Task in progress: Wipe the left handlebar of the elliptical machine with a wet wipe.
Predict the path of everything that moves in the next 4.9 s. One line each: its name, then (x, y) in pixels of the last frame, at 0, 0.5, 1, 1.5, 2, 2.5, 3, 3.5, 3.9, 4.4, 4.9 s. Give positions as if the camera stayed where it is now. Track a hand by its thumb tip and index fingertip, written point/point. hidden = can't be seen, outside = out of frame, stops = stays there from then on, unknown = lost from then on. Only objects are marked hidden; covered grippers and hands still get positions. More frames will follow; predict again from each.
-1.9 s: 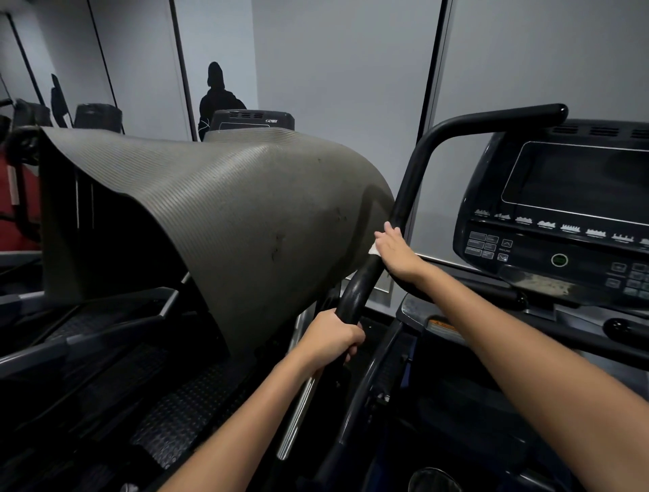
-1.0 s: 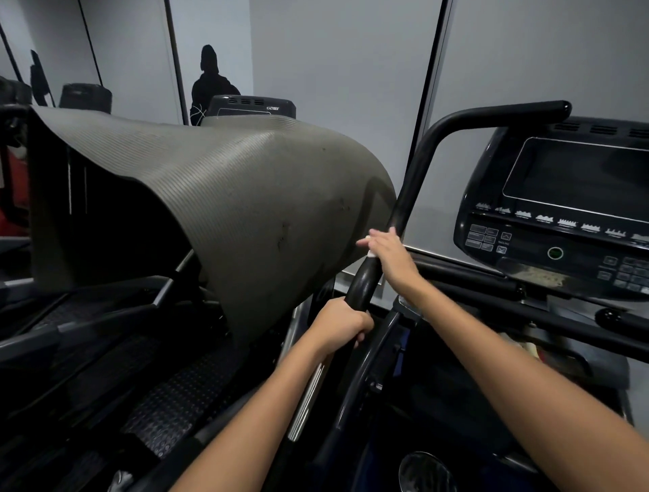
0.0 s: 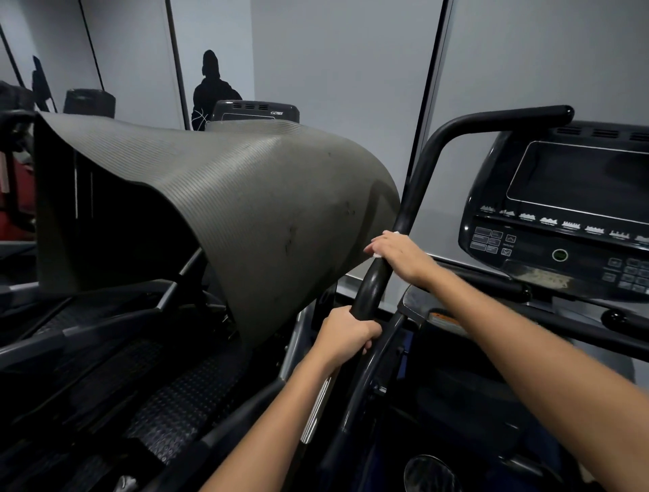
white wet wipe: (377, 254) (374, 267) (382, 250) (395, 242) (386, 249) (364, 308) (357, 316) (368, 285) (374, 263) (374, 288) (373, 293)
left hand: (375, 333)/(372, 332) (374, 333)/(372, 335) (375, 334)/(369, 337) (375, 331)/(372, 331) (375, 332)/(368, 329) (373, 370)/(361, 370) (352, 398)/(347, 401) (354, 399)/(346, 407) (351, 397)/(344, 405) (352, 397)/(345, 408) (353, 400)/(346, 412)
right hand: (382, 244)/(366, 258) (375, 254)/(357, 261) (386, 244)/(373, 243) (400, 241)/(390, 229) (390, 244)/(375, 254) (362, 287)/(357, 297) (348, 297)/(365, 310) (362, 300)/(381, 269) (375, 254)/(362, 265) (350, 281)/(346, 306) (346, 299)/(345, 316)

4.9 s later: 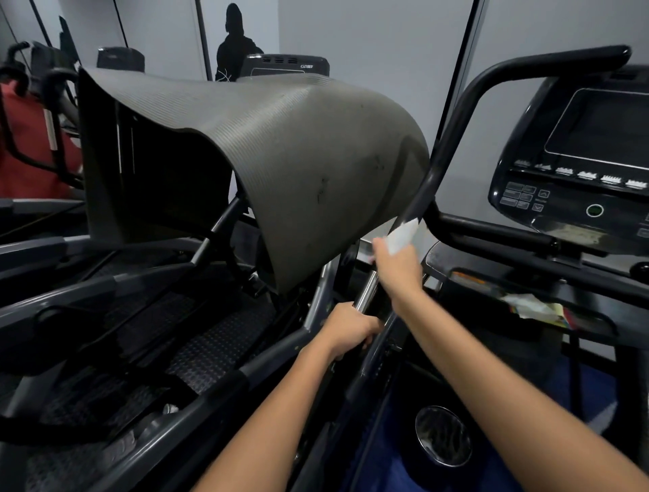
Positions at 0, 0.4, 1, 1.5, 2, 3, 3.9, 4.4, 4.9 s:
white wet wipe: (403, 236) (416, 211) (379, 247) (371, 245) (415, 201) (364, 271) (369, 319) (377, 284) (398, 246)
left hand: (380, 329)/(374, 338) (379, 328)/(372, 334) (380, 328)/(372, 335) (379, 329)/(374, 334) (380, 331)/(371, 335) (355, 412)/(318, 363) (332, 436)/(315, 421) (325, 441)/(314, 428) (323, 441)/(309, 425)
right hand: (377, 241)/(374, 258) (390, 211)/(387, 222) (378, 230)/(371, 239) (377, 246)/(377, 260) (394, 210)/(378, 214) (359, 258)/(374, 270) (322, 351)/(346, 356) (335, 314)/(346, 308) (352, 271)/(370, 270)

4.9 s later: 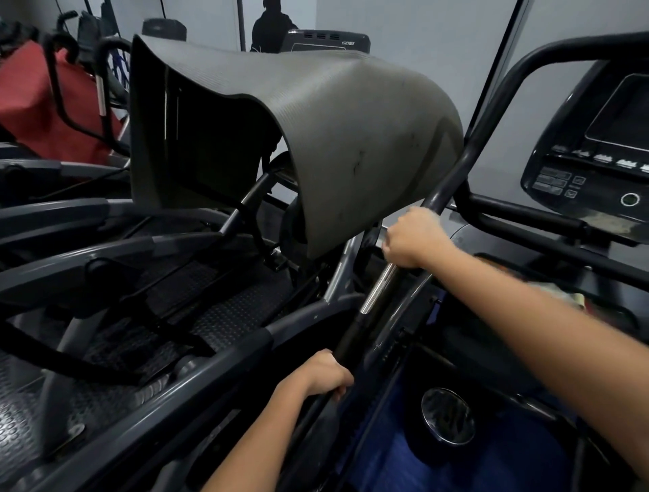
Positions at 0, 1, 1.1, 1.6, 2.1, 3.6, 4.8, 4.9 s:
white wet wipe: (430, 216) (401, 266) (399, 268) (392, 280) (385, 291) (384, 291) (407, 249) (391, 277)
left hand: (346, 385)/(331, 374) (344, 385)/(334, 380) (345, 384)/(339, 384) (345, 385)/(345, 384) (347, 386)/(335, 381) (340, 387)/(338, 387) (337, 396)/(337, 391) (337, 397)/(337, 394)
right hand: (384, 236)/(400, 238) (354, 289)/(376, 295) (376, 243)/(394, 252) (355, 290)/(372, 298) (367, 282)/(412, 281) (369, 272)/(385, 288) (391, 237)/(405, 258) (374, 266)/(389, 283)

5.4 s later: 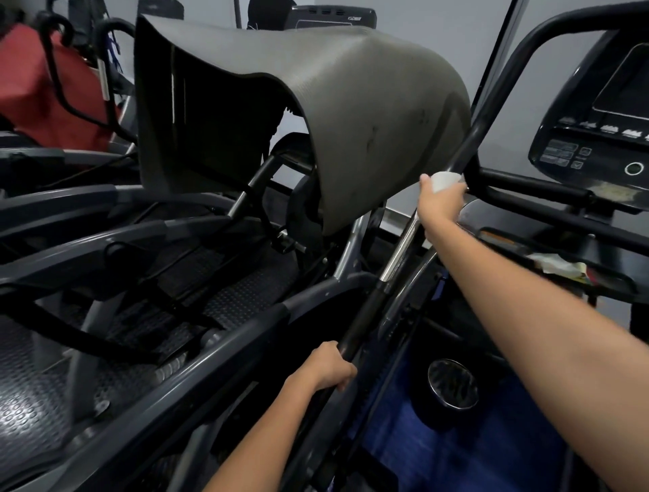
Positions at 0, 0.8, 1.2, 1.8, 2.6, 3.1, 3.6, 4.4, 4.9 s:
white wet wipe: (445, 182) (432, 206) (378, 297) (378, 248) (378, 313) hidden hidden hidden (352, 343)
left hand: (351, 374)/(340, 357) (349, 374)/(340, 363) (342, 384)/(336, 390) (330, 405)/(326, 420) (318, 431)/(311, 448) (297, 465)/(285, 491) (297, 468)/outside outside outside
right hand: (428, 175)/(452, 187) (413, 198)/(437, 210) (359, 289)/(394, 288) (357, 280)/(363, 261) (326, 328)/(349, 331) (345, 310)/(366, 312) (327, 356)/(331, 358) (293, 390)/(295, 392) (337, 353)/(330, 341)

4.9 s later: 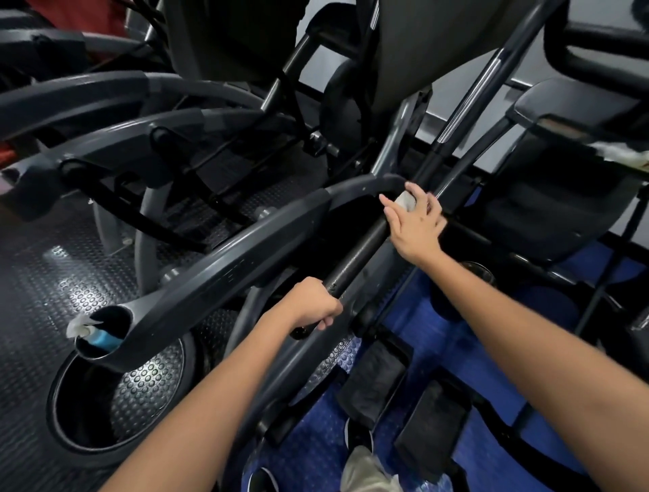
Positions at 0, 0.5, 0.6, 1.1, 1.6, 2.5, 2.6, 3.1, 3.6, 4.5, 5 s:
white wet wipe: (405, 202) (395, 239) (396, 240) (371, 244) (371, 236) (363, 246) (364, 246) (374, 227) (395, 198) (387, 218) (389, 221)
left hand: (333, 310)/(328, 326) (334, 310)/(330, 323) (335, 307)/(332, 320) (339, 308)/(333, 309) (338, 308)/(334, 308) (339, 307)/(334, 308) (338, 308)/(334, 308) (339, 307)/(334, 312) (340, 306)/(336, 307) (336, 308)/(325, 298) (339, 306)/(335, 303)
right hand: (390, 209)/(382, 202) (379, 209)/(386, 212) (379, 203)/(386, 210) (372, 208)/(375, 211) (375, 197)/(376, 198) (378, 227)/(370, 232) (380, 225)/(371, 232) (382, 213)/(379, 204) (389, 204)/(395, 186) (390, 221)/(406, 236) (371, 223)/(366, 241)

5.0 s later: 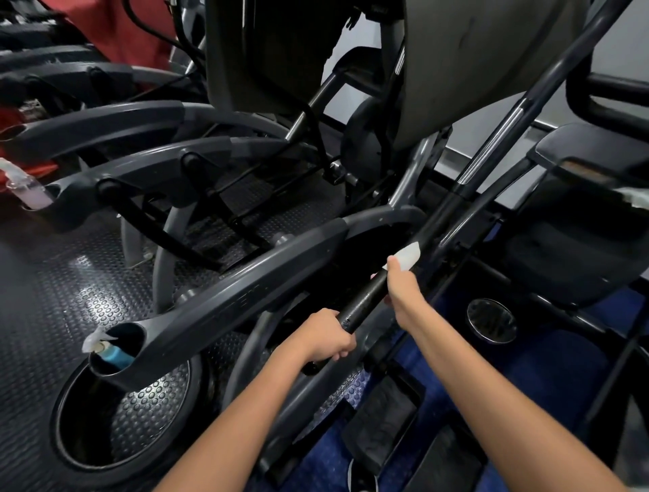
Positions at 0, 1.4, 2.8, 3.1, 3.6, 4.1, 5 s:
white wet wipe: (406, 257) (428, 204) (403, 247) (437, 222) (372, 264) (345, 303) (324, 318)
left hand: (351, 342)/(348, 339) (352, 344)/(350, 341) (350, 343)/(349, 340) (351, 342)/(348, 341) (347, 349)/(333, 331) (329, 393)/(320, 371) (313, 416)/(292, 369)
right hand: (388, 258)/(382, 275) (432, 213)/(441, 193) (396, 256)/(418, 242) (422, 221)/(438, 238) (375, 270)/(381, 252) (351, 306)/(340, 306) (332, 313)/(334, 327)

